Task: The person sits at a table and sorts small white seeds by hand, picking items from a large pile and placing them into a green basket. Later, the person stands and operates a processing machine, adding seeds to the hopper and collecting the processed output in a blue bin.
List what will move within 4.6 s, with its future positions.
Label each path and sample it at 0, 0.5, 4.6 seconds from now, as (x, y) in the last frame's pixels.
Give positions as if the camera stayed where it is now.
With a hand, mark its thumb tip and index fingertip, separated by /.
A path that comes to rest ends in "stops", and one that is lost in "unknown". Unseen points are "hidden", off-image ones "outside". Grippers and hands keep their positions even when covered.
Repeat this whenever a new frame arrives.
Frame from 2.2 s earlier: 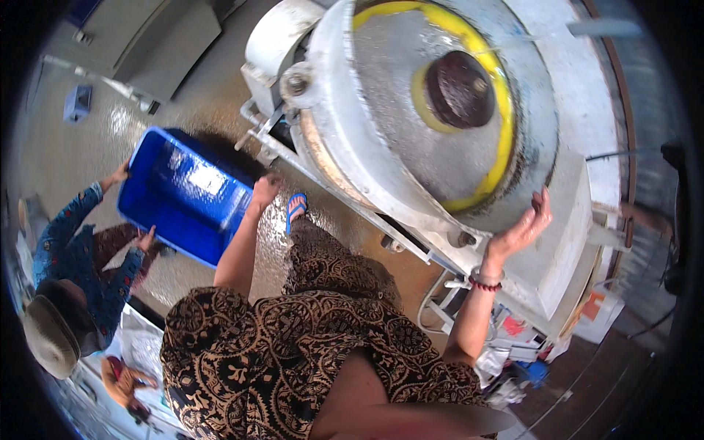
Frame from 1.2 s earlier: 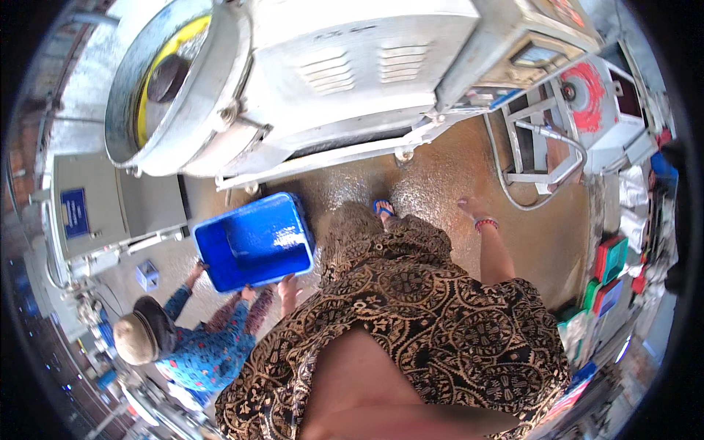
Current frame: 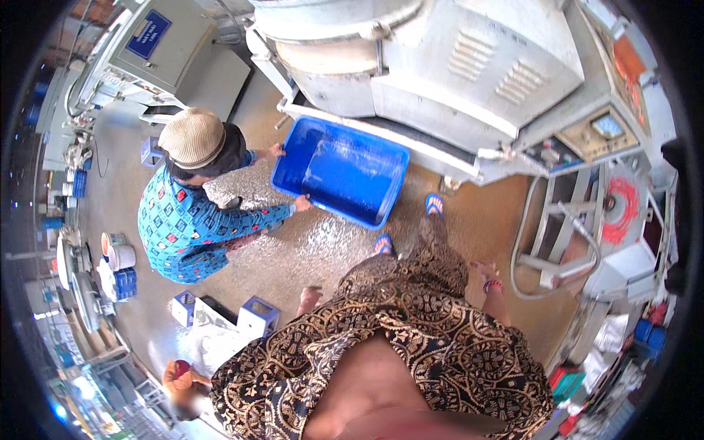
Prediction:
left hand: (321, 292)/(324, 286) (346, 244)/(347, 239) unknown
right hand: (472, 264)/(475, 261) (484, 204)/(484, 203) (519, 243)/(516, 242)

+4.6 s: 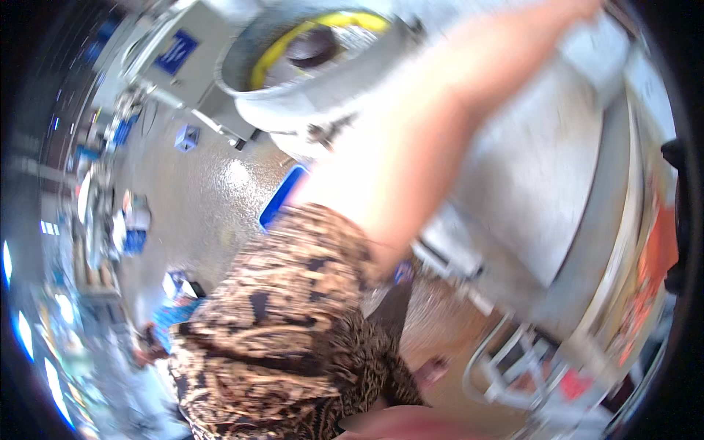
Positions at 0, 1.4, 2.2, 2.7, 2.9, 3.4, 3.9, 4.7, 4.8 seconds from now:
metal lever with brown handle: hidden hidden (531, 325) (433, 366) (424, 369) (395, 367) (383, 349) stops
round metal machine drum with yellow lining: (317, 64) (317, 64) (300, 96) (298, 102) (302, 105) (308, 115) (324, 119) (329, 138) (328, 138)

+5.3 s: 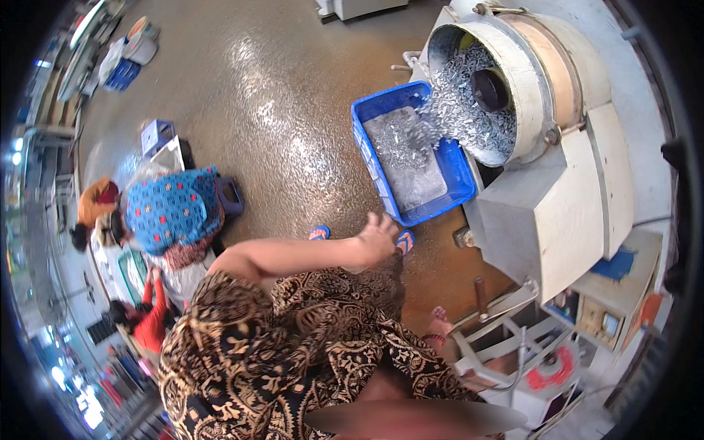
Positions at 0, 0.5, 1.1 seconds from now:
left hand: (377, 251)/(386, 244) (296, 254)/(296, 235) (313, 194)/(317, 179)
right hand: (450, 319)/(447, 311) (445, 231)/(452, 237) (514, 85)/(538, 94)

